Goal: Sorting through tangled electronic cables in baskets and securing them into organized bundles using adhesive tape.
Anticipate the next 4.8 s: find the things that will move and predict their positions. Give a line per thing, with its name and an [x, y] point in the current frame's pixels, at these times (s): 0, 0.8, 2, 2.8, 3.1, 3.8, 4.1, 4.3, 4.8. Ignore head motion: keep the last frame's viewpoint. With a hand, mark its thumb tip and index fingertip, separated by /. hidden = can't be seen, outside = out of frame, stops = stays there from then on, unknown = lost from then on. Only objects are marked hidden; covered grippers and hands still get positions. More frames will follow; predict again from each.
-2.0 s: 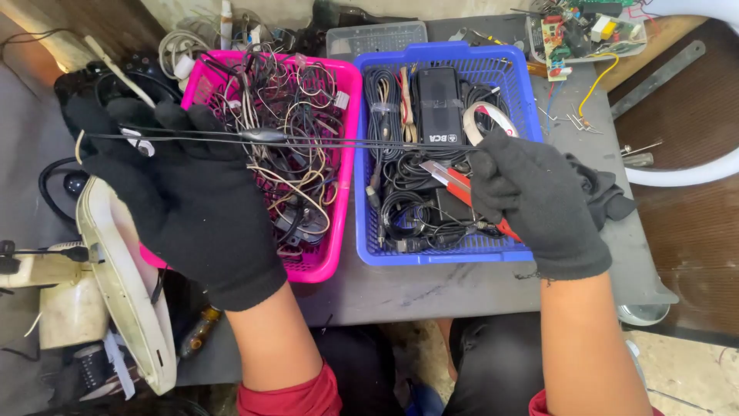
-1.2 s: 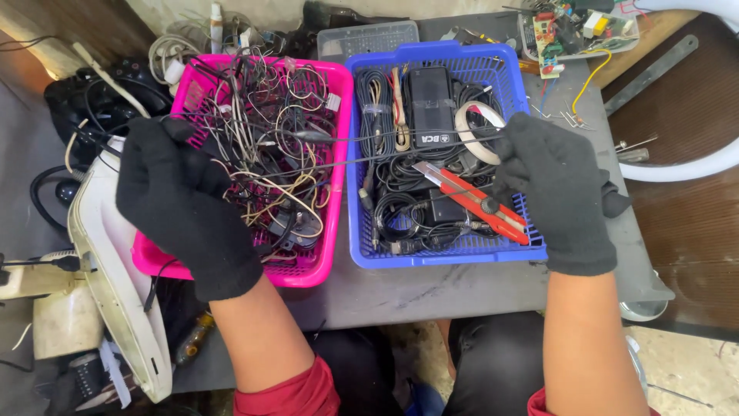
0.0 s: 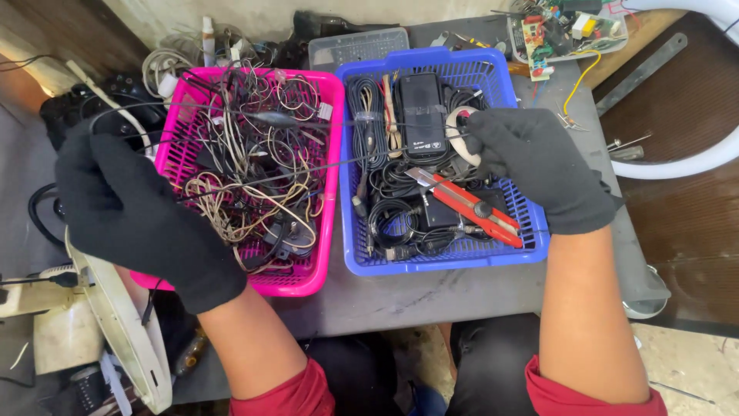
black earphone cable with inline mic: [283, 121] [318, 139] [329, 137] [337, 141] [329, 123] [337, 147] [365, 168] [385, 163] [369, 158]
left hand: [98, 139]/[111, 124] [77, 159]/[66, 149] [27, 177]/[100, 156] [36, 193]/outside [51, 198]/outside [103, 194]/[34, 166] [270, 141]/[272, 123] [283, 141]/[299, 120] [256, 142]/[227, 150]
right hand: [474, 117]/[472, 154] [528, 83]/[512, 113] [554, 65]/[531, 107] [553, 66]/[536, 109] [530, 75]/[518, 109] [529, 82]/[519, 112] [568, 71]/[554, 108] [583, 55]/[538, 119] [573, 70]/[552, 106]

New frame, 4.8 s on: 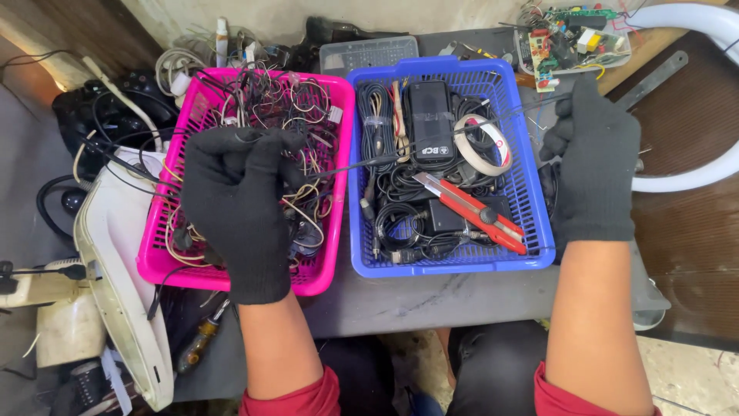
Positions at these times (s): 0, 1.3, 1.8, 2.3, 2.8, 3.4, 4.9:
black earphone cable with inline mic: [381, 161] [357, 154] [351, 156] [375, 175] [443, 154] [461, 128] [443, 150]
left hand: [273, 141]/[246, 147] [160, 164]/[127, 140] [119, 171]/[115, 148] [287, 138]/[227, 101] [366, 194]/[378, 163] [354, 175]/[356, 136] [366, 190]/[368, 184]
right hand: [583, 81]/[561, 115] [533, 102]/[526, 141] [527, 103]/[523, 146] [610, 66]/[586, 111] [596, 91]/[594, 93] [644, 79]/[659, 88] [588, 81]/[580, 96]

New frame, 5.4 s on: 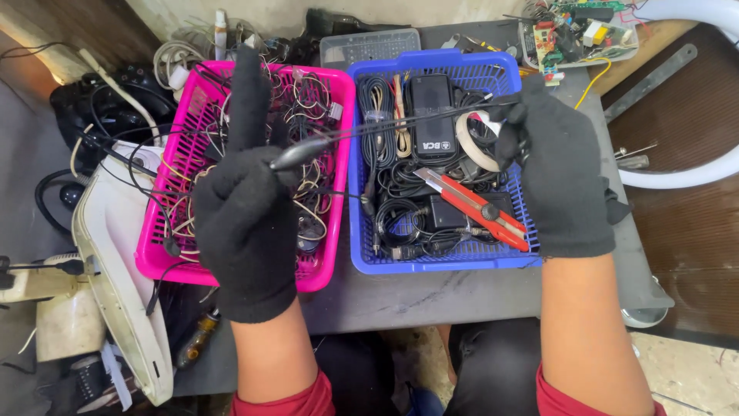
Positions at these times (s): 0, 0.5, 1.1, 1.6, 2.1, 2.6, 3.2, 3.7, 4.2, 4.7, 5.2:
black earphone cable with inline mic: [358, 132] [331, 132] [348, 136] [368, 111] [383, 119] [423, 131] [494, 129] [501, 127] [493, 137] [450, 120] [420, 130]
left hand: [269, 177]/[297, 177] [227, 140]/[225, 115] [250, 138]/[260, 116] [279, 139]/[300, 131] [280, 156]/[291, 175] [333, 145]/[317, 193] [410, 175]/[359, 209] [431, 192]/[361, 207] [432, 183]/[419, 133] [399, 150]/[336, 79] [407, 160]/[360, 80]
right hand: [534, 83]/[515, 128] [429, 139]/[421, 177] [461, 110]/[445, 162] [533, 80]/[532, 107] [528, 78]/[518, 109] [536, 73]/[539, 113] [617, 47]/[618, 61] [604, 38]/[599, 60] [629, 28]/[603, 96] [618, 49]/[575, 95] [574, 84]/[581, 34]

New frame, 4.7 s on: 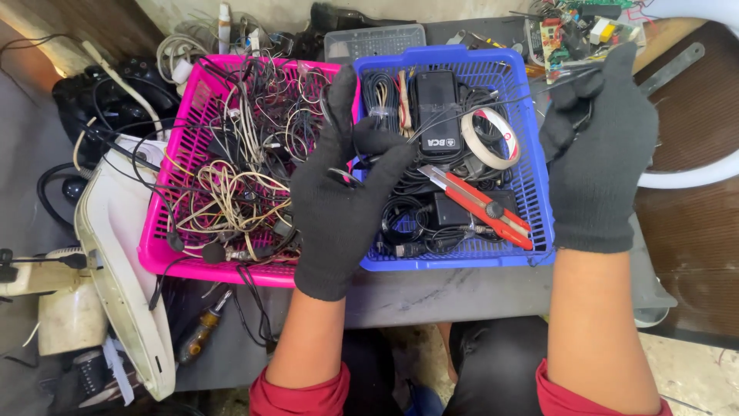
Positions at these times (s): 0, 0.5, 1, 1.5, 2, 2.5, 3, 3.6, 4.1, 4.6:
black earphone cable with inline mic: [456, 117] [426, 127] [426, 124] [429, 152] [401, 127] [366, 152] [378, 151] [422, 116] [438, 149] [430, 167]
left hand: [405, 147]/[341, 73] [412, 157]/[366, 75] [381, 143]/[356, 91] [347, 142]/[320, 91] [365, 140]/[337, 88] [382, 155]/[355, 92] [409, 159]/[377, 84] [334, 132]/[341, 121] [421, 169]/[433, 137] [419, 180]/[430, 188]
right hand: [630, 46]/[584, 93] [586, 82]/[593, 30] [563, 77]/[592, 30] [583, 110]/[633, 46] [493, 119]/[454, 140] [392, 159]/[392, 118] [424, 152]/[435, 144] [527, 84]/[550, 141] [451, 149]/[451, 157] [443, 165]/[458, 181]

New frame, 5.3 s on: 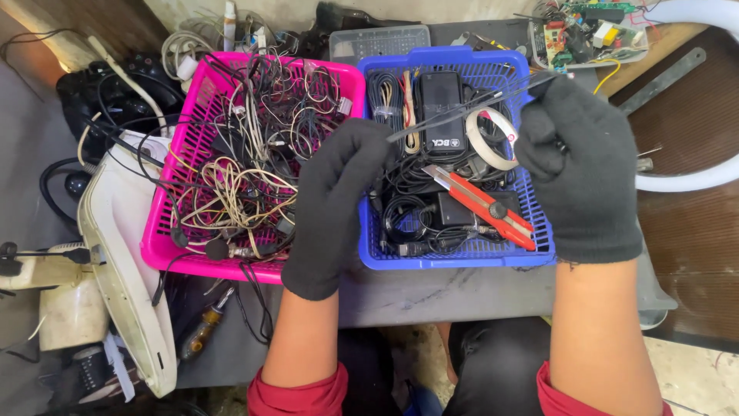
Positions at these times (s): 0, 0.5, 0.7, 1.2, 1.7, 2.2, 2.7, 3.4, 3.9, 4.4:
black earphone cable with inline mic: [450, 116] [339, 144] [344, 164] [294, 126] [342, 149] [348, 144] [355, 139] [354, 143] [359, 156] [359, 167]
left hand: [379, 145]/[383, 169] [247, 135]/[267, 159] [247, 134]/[261, 151] [269, 128]/[291, 154] [276, 132]/[293, 146] [290, 132]/[314, 107] [339, 131]/[314, 79] [344, 133]/[265, 84] [299, 130]/[326, 124] [246, 129]/[264, 123]
right hand: [543, 87]/[550, 142] [416, 166]/[413, 166] [406, 175]/[390, 159] [401, 220]/[399, 125] [405, 173]/[409, 197] [413, 172]/[403, 194] [413, 171]/[412, 206] [411, 176]/[408, 206] [414, 181]/[408, 195] [410, 180]/[407, 209]

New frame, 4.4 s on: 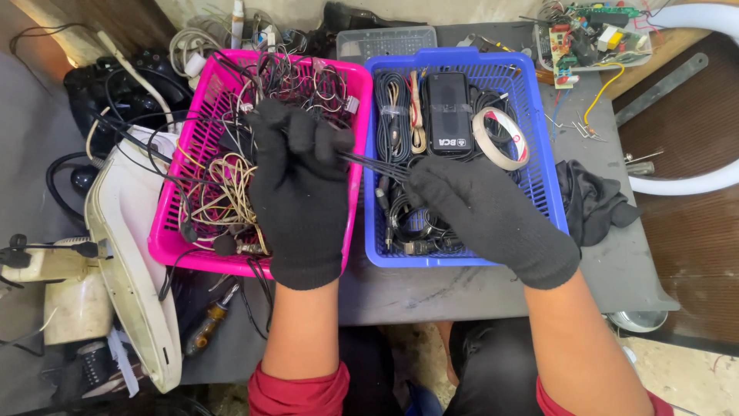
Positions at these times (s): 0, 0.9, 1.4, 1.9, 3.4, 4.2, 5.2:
black earphone cable with inline mic: [367, 163] [380, 166] [412, 150] [415, 151] [419, 147] [436, 156] [412, 160]
left hand: [256, 123]/[275, 117] [275, 125]/[310, 142] [384, 132]/[413, 122] [417, 158]/[422, 143] [361, 166]/[369, 133] [420, 170]/[424, 125] [388, 139]/[369, 174]
right hand: [418, 176]/[414, 206] [430, 146]/[426, 182] [450, 126]/[434, 160] [435, 152]/[418, 132] [465, 140]/[440, 135] [459, 143]/[482, 179] [427, 139]/[422, 158]

